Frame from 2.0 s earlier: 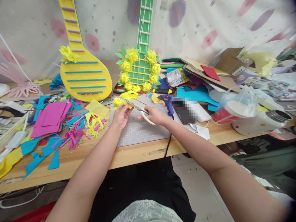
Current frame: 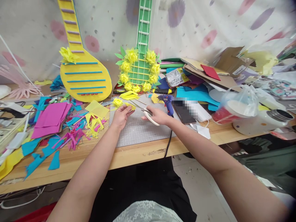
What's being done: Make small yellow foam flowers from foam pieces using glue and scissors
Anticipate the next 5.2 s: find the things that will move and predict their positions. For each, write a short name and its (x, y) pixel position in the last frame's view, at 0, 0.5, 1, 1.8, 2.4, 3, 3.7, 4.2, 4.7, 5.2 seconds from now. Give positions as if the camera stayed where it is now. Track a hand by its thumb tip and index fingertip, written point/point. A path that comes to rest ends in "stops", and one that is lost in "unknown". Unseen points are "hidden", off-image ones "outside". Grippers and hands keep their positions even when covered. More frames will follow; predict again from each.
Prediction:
left hand: (132, 106)/(129, 107) (130, 105)/(128, 106) (131, 105)/(128, 105) (132, 107)/(129, 107) (132, 107)/(130, 107) (132, 106)/(129, 107) (127, 102)/(125, 104) (127, 103)/(124, 104) (127, 103)/(124, 104) (133, 108)/(131, 109)
right hand: (141, 119)/(147, 115) (139, 118)/(146, 115) (140, 118)/(148, 115) (141, 118)/(148, 115) (140, 118)/(146, 115) (141, 117)/(150, 115) (136, 118)/(143, 115) (135, 117)/(143, 115) (137, 116)/(145, 116) (148, 111)/(151, 110)

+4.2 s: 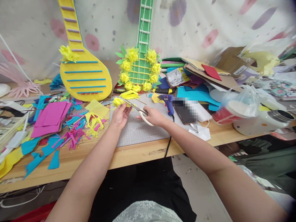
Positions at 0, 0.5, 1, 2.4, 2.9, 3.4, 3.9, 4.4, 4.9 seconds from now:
white-handled scissors: (140, 111) (141, 110) (148, 107) (134, 108) (136, 109) (137, 109) (142, 109) (149, 103) (143, 103)
left hand: (127, 102)/(124, 104) (127, 102)/(124, 104) (134, 108)/(131, 108) (122, 101)/(125, 103) (123, 101)/(129, 101) (125, 103)/(129, 104) (125, 105)/(126, 106) (123, 104)/(122, 105) (123, 101)/(124, 102)
right hand: (136, 117)/(143, 115) (138, 116)/(146, 116) (148, 110)/(151, 109) (128, 107)/(135, 119) unknown

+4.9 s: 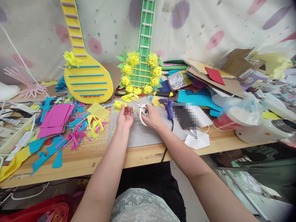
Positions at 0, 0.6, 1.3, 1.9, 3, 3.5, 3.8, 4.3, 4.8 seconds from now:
white-handled scissors: (141, 109) (136, 112) (136, 112) (149, 108) (161, 113) stops
small yellow foam piece: (124, 105) (123, 105) (123, 105) (127, 107) (135, 105) (144, 104) (143, 105) stops
yellow foam flower: (117, 105) (117, 105) (117, 105) (117, 105) (117, 105) (117, 105) (113, 108) (108, 109) (108, 109)
left hand: (123, 105)/(124, 106) (123, 106)/(125, 106) (124, 106)/(126, 105) (126, 106)/(125, 107) (137, 106)/(134, 105) (139, 115)/(136, 107) (116, 126)/(120, 118) (137, 117)/(137, 108) (125, 123)/(125, 114)
right hand: (139, 112)/(144, 110) (136, 116)/(140, 114) (137, 116)/(141, 113) (151, 110)/(155, 111) (138, 108)/(142, 103) (145, 106)/(150, 102) (145, 107)/(149, 102) stops

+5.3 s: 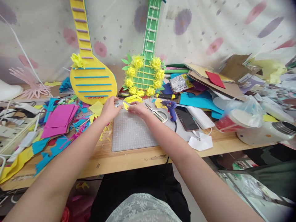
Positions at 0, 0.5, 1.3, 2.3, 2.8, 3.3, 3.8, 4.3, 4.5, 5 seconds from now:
yellow foam petal strip: hidden hidden hidden (131, 99) (126, 106) (125, 108) (128, 107) (132, 109) stops
left hand: (122, 106)/(119, 101) (128, 106)/(125, 100) (123, 104)/(124, 99) (131, 100)/(129, 99) (129, 105)/(125, 107) (128, 107)/(126, 106) (130, 107)/(128, 105) (128, 104)/(132, 105) stops
right hand: (128, 109)/(131, 104) (132, 108)/(137, 105) (142, 113)/(143, 109) (142, 111)/(143, 108) (142, 96)/(146, 93) (141, 100)/(144, 96) (132, 113)/(136, 107) (137, 111)/(138, 109) (137, 110)/(138, 107) (134, 114)/(136, 111)

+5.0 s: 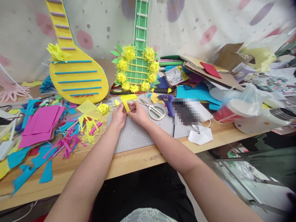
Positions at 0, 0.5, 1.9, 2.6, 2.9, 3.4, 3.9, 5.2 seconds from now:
yellow foam petal strip: (126, 106) (127, 107) (127, 109) (123, 106) (132, 105) (135, 104) (135, 104) (133, 108)
left hand: (124, 102)/(126, 103) (125, 103)/(126, 103) (128, 103)/(130, 104) (126, 101)/(128, 106) (137, 108)/(136, 113) (135, 109)/(136, 114) (136, 111)/(137, 115) (135, 108)/(136, 114)
right hand: (128, 112)/(130, 108) (129, 110)/(130, 107) (127, 109)/(131, 109) (131, 105)/(135, 103) (130, 106)/(134, 101) (130, 107)/(135, 103) (133, 104)/(139, 102) (130, 107)/(135, 106)

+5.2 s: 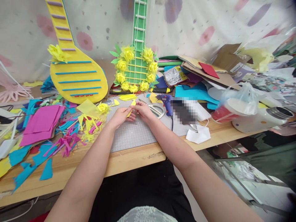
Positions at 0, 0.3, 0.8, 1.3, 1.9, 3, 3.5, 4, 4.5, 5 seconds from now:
yellow foam petal strip: (132, 107) (131, 109) (129, 114) (119, 106) (113, 105) hidden (117, 103) stops
bunch of yellow foam petals: (128, 97) (128, 97) (128, 97) (128, 97) (122, 97) (127, 109) (128, 107) (128, 109) (128, 105) (128, 108)
left hand: (133, 107)/(134, 113) (133, 109)/(134, 114) (134, 110)/(134, 113) (123, 104)/(126, 105) (115, 101)/(117, 102) unknown
right hand: (129, 106)/(133, 105) (130, 104)/(135, 103) (131, 103)/(135, 104) (131, 99)/(130, 97) (126, 94)/(123, 94) (128, 109)/(130, 105) (129, 108)/(130, 103) (129, 108)/(130, 102) (131, 105)/(133, 97) (129, 108)/(132, 101)

